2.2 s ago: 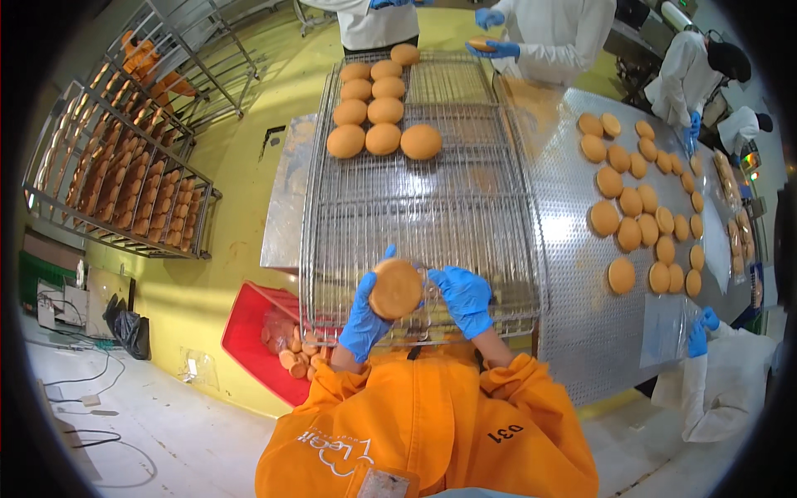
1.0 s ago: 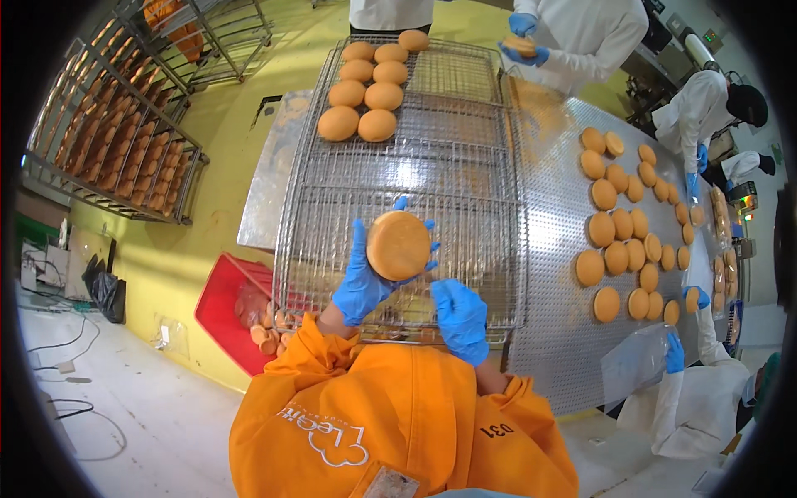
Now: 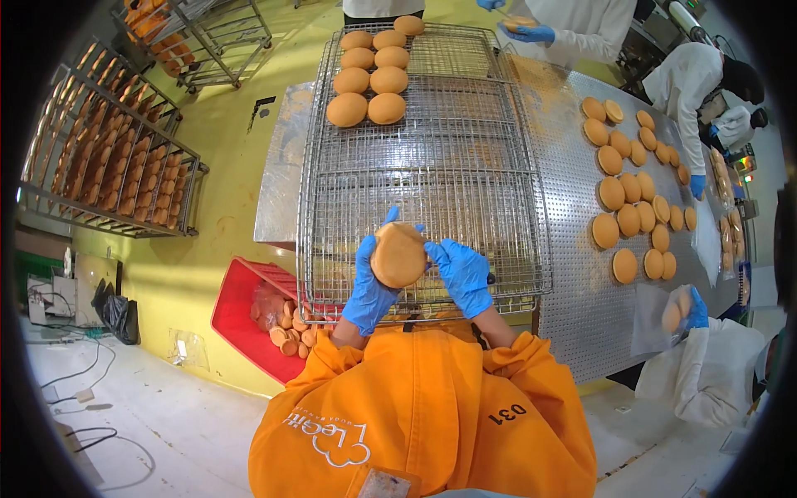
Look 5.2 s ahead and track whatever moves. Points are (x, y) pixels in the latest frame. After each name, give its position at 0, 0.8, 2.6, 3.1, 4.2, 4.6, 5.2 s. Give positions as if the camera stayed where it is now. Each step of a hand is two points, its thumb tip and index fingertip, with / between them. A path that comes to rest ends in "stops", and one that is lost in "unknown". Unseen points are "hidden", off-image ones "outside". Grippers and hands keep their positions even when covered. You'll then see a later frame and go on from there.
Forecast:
round golden bun: (398, 254) (579, 224) (583, 252) stops
round golden bun: (389, 81) (389, 81) (386, 74) (392, 122) (379, 265) (362, 271) (461, 250)
round golden bun: (346, 110) (346, 110) (340, 110) (331, 159) (335, 228) stops
round golden bun: (351, 82) (351, 82) (347, 81) (347, 123) (357, 175) stops
black-handled knife: (436, 253) (536, 275) (477, 274) (493, 271) (433, 259) (427, 259) (460, 307)
left hand: (366, 235)/(393, 214) (489, 240)/(493, 223) (398, 96)/(373, 66) (393, 126)/(379, 107) (354, 242)/(382, 211) (334, 248)/(362, 215) (429, 264)/(431, 233)
right hand: (415, 263)/(432, 266) (567, 244)/(554, 236) (478, 232)/(466, 234) (501, 226)/(487, 229) (419, 258)/(430, 257) (415, 273)/(429, 275) (473, 246)/(466, 240)

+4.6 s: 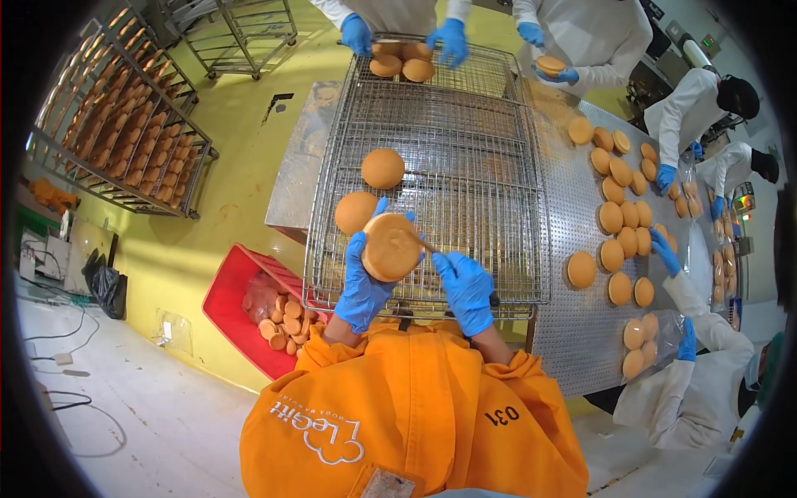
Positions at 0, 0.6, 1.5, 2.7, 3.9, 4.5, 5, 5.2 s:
round golden bun: (390, 247) (469, 249) (603, 213) stops
round golden bun: (357, 213) (357, 213) (406, 257) (575, 247) (585, 215) stops
round golden bun: (382, 168) (382, 168) (382, 168) (382, 168) (401, 258) (391, 254) (393, 265) (399, 275)
black-handled knife: (440, 254) (462, 308) (447, 253) (532, 295) (464, 250) (466, 262) (476, 257) (464, 257)
left hand: (356, 230)/(383, 206) (442, 257)/(445, 231) (382, 240)/(409, 213) (471, 229)/(469, 196) (364, 233)/(404, 212) (357, 232)/(397, 212) (372, 232)/(416, 233) (381, 240)/(423, 240)
right hand: (428, 266)/(439, 271) (481, 250)/(473, 246) (443, 264)/(443, 266) (579, 266)/(558, 253) (451, 256)/(455, 236) (437, 266)/(445, 249) (451, 263)/(459, 253) (453, 259)/(463, 251)

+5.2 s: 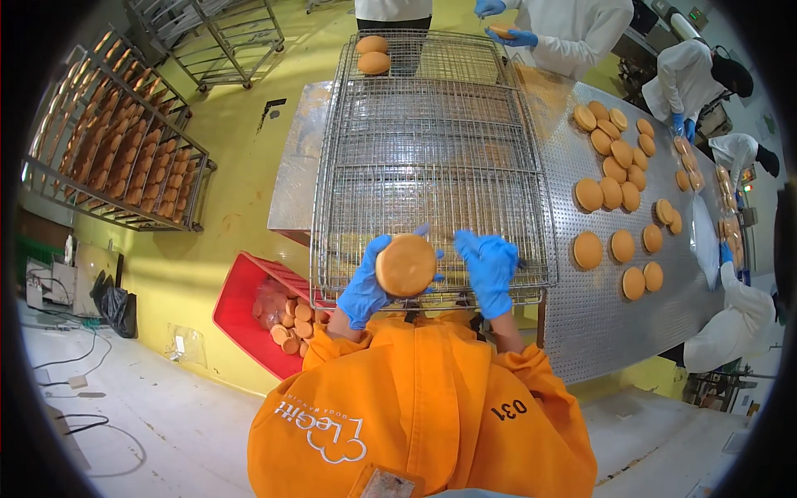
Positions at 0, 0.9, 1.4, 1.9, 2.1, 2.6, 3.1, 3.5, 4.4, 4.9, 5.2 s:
round golden bun: (406, 265) (444, 221) (461, 213) (649, 253) stops
round golden bun: (374, 63) (374, 63) (374, 63) (374, 63) (374, 63) (383, 84) (435, 199) (423, 228) (386, 224) (382, 238) (386, 246)
black-handled knife: (471, 244) (473, 281) (533, 250) (585, 220) (549, 215) (487, 213) (472, 206) (472, 206) (473, 204) (471, 205) (429, 229)
left hand: (385, 233)/(428, 230) (477, 262)/(480, 239) (457, 216)/(456, 202) (458, 160)/(454, 138) (420, 104)/(406, 78) (393, 91)/(379, 68) (440, 201)/(419, 175) (366, 201)/(359, 185) (344, 210)/(385, 187) (327, 228)/(377, 196) (347, 224)/(385, 206)
right hand: (459, 247)/(469, 238) (480, 230)/(480, 226) (458, 216)/(474, 198) (606, 202)/(590, 181) (560, 199)/(547, 186) (488, 212)/(482, 204) (443, 207)/(441, 185) (448, 211)/(403, 205) (472, 213)/(478, 199) (471, 216)/(471, 219) (425, 245)/(445, 254)

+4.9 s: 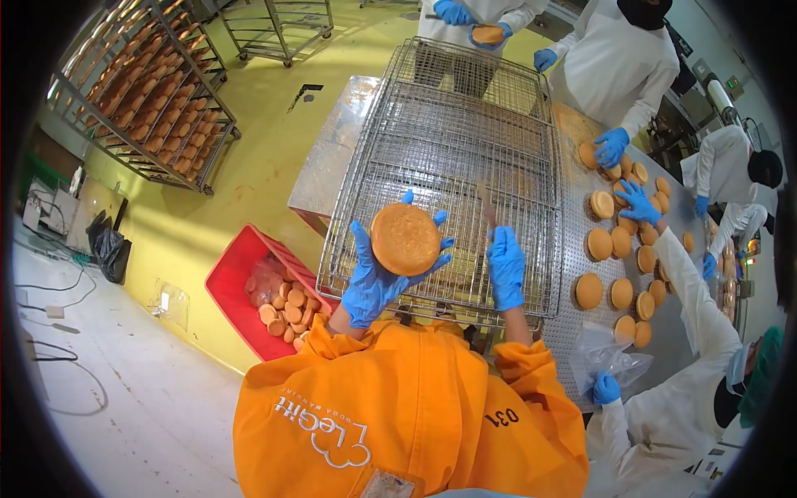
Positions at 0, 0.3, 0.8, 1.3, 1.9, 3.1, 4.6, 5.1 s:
round golden bun: (405, 239) (405, 248) (389, 252) (523, 253) (598, 221) hidden hidden hidden
black-handled knife: (493, 227) (452, 240) (466, 250) (511, 298) (557, 285) (578, 287) (566, 294) (569, 294)
left hand: (359, 216)/(412, 197) (377, 217)/(414, 209) (369, 225)/(403, 217) (426, 248)/(440, 237) (334, 244)/(339, 248) (323, 238)/(330, 225) (301, 277)/(308, 277) (335, 326)/(337, 329)
right hand: (491, 237)/(490, 239) (446, 254)/(461, 267) (462, 257)/(476, 273) (543, 268)/(529, 263) (551, 297)/(557, 301) (572, 292)/(577, 295) (568, 290)/(568, 299) (571, 294)/(572, 302)

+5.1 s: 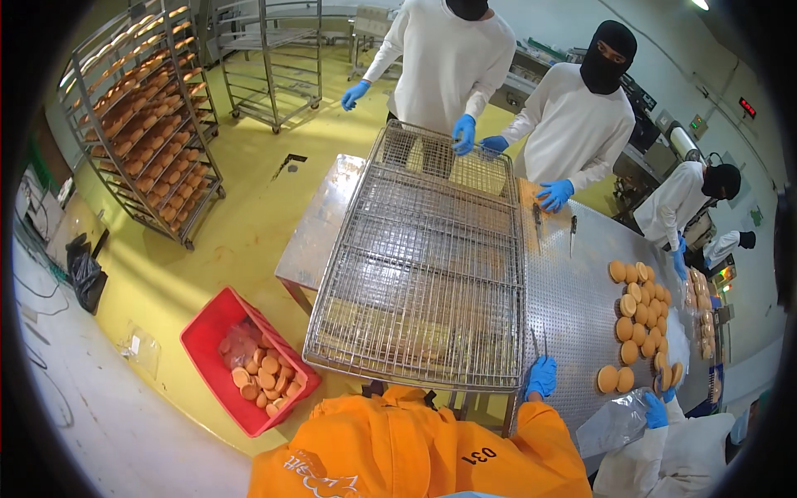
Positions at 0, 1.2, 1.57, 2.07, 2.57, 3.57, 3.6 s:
left hand: (310, 394)/(312, 398) (318, 402)/(313, 397) (306, 406)/(298, 399) (188, 275)/(170, 268) (213, 273)/(196, 263) (323, 386)/(322, 382) (325, 381)/(325, 379)

